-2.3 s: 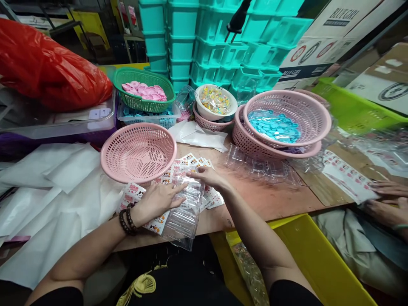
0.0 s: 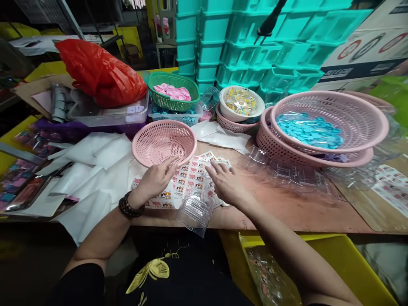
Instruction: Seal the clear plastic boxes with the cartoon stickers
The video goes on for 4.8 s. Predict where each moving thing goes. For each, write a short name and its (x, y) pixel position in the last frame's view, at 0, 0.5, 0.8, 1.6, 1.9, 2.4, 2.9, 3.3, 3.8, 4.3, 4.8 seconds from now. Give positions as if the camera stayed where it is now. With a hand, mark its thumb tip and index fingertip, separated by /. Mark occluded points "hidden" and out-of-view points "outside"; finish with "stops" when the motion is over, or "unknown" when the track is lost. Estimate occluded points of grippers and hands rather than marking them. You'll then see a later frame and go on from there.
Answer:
cartoon sticker sheet: (159, 192) (151, 179) (168, 186) (174, 192) (171, 193) (163, 186) (167, 173) (156, 209) (183, 205) (188, 206) (192, 205)
left hand: (178, 165)/(180, 155) (138, 171)/(138, 149) (159, 179)/(161, 176) (163, 192)/(162, 186) (165, 184)/(165, 178) (165, 177)/(165, 174) (167, 182)/(160, 161) (161, 166)/(163, 176) (209, 172)/(208, 168) (210, 174)/(209, 165) (217, 177)/(217, 164)
right hand: (212, 180)/(200, 166) (177, 179)/(180, 172) (179, 179)/(179, 164) (164, 187)/(169, 185) (164, 182)/(171, 181) (168, 176)/(167, 177) (160, 196)/(161, 200) (234, 153)/(242, 156) (222, 159)/(231, 161) (222, 160)/(230, 161) (222, 162)/(228, 161)

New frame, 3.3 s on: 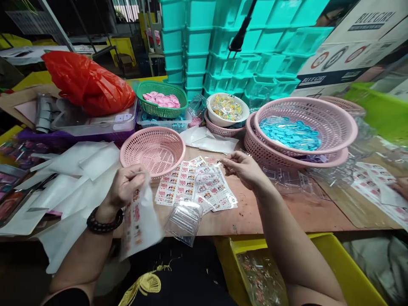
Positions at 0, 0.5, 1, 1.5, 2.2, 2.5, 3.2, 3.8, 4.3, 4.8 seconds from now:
cartoon sticker sheet: (140, 219) (170, 213) (175, 213) (180, 214) (180, 184) (169, 189) (179, 208) (187, 235) (185, 227) (185, 225)
left hand: (146, 174)/(148, 184) (196, 178)/(196, 174) (198, 180)/(198, 170) (204, 183)/(205, 169) (163, 144)/(160, 141) (144, 151)/(141, 147) (177, 194)/(174, 194) (181, 207)/(182, 205) (189, 197)/(190, 198) (189, 195)/(200, 187)
right hand: (218, 158)/(227, 161) (209, 164)/(218, 165) (210, 165)/(218, 165) (210, 167)/(216, 165) (193, 184)/(201, 162) (184, 185)/(184, 174) (195, 186)/(193, 186) (237, 215)/(231, 213) (215, 175)/(220, 178) (213, 175)/(218, 178)

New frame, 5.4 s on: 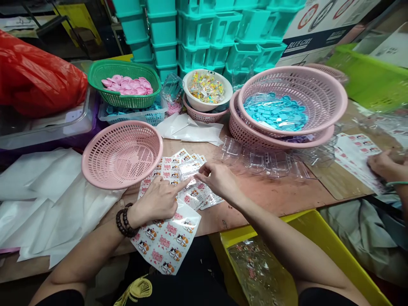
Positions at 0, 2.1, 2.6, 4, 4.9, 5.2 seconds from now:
cartoon sticker sheet: (167, 238) (169, 283) (158, 284) (168, 276) (163, 262) (161, 279)
clear plastic box: hidden (166, 228) (159, 225) (158, 219) (158, 223) (158, 223)
left hand: (172, 199)/(191, 178) (155, 272)/(158, 275) (144, 286)/(148, 281) (155, 278)/(157, 273) (154, 267)/(157, 242) (155, 260)/(159, 247)
right hand: (195, 175)/(200, 175) (178, 241)/(182, 220) (162, 225)/(176, 220) (158, 214)/(170, 215) (168, 262)/(169, 258) (163, 267)/(167, 258)

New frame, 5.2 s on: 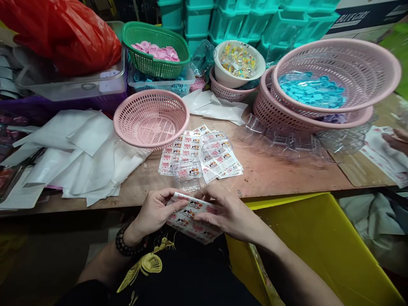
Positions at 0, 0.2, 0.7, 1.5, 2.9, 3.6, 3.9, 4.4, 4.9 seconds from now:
cartoon sticker sheet: (193, 218) (198, 218) (197, 223) (194, 206) (202, 210) (201, 210) (201, 209) (203, 207) (199, 206)
clear plastic box: (188, 177) (188, 177) (188, 177) (184, 174) (187, 175) (180, 172) stops
left hand: (188, 203)/(189, 196) (190, 199)/(187, 201) (194, 219)/(192, 218) (185, 206)/(192, 207) (183, 209)/(189, 211) (183, 216)/(189, 214) (183, 216)/(188, 213) (183, 213)/(190, 212) (184, 209)/(190, 209)
right hand: (195, 209)/(197, 205) (196, 203)/(197, 203) (208, 222)/(199, 233) (194, 185)/(185, 168) (204, 170)/(208, 169) (188, 179)/(199, 182) (189, 180)/(197, 182) (189, 180)/(198, 182) (195, 179)/(206, 174)

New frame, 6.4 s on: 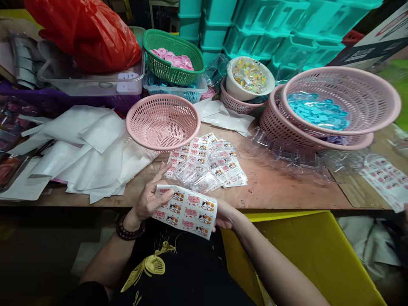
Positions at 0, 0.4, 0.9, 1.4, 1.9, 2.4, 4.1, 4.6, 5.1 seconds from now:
cartoon sticker sheet: (186, 211) (194, 204) (197, 200) (194, 220) (194, 222) (202, 208) (195, 195) (188, 195) (244, 257)
clear plastic box: (194, 177) (194, 177) (194, 177) (194, 177) (194, 177) (194, 177) hidden (315, 216) hidden
left hand: (172, 191)/(172, 197) (178, 194)/(183, 192) (187, 199)/(189, 195) (190, 199)/(189, 204) (189, 203)/(187, 205) (188, 203)/(186, 204) (184, 180)/(184, 187) (188, 180)/(182, 185) (238, 233)/(228, 238)

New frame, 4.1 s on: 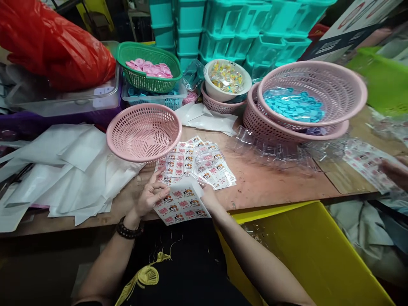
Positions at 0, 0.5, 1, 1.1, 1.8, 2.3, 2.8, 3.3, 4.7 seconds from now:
cartoon sticker sheet: (182, 202) (175, 203) (232, 263) (254, 278) (257, 271) (202, 220) (201, 206) (206, 212) (159, 217)
left hand: (169, 189)/(170, 196) (173, 189)/(169, 194) (223, 239)/(216, 244) (253, 257)/(240, 259) (249, 251)/(241, 253) (192, 206)/(191, 208) (202, 202)/(198, 187) (202, 204)/(200, 204) (181, 195)/(177, 207)
right hand: (182, 191)/(186, 190) (261, 215)/(265, 223) (253, 238)/(257, 238) (257, 233)/(260, 231) (282, 238)/(283, 242) (217, 153)/(206, 142) (292, 264)/(285, 264) (221, 220)/(216, 199) (243, 132)/(250, 114)

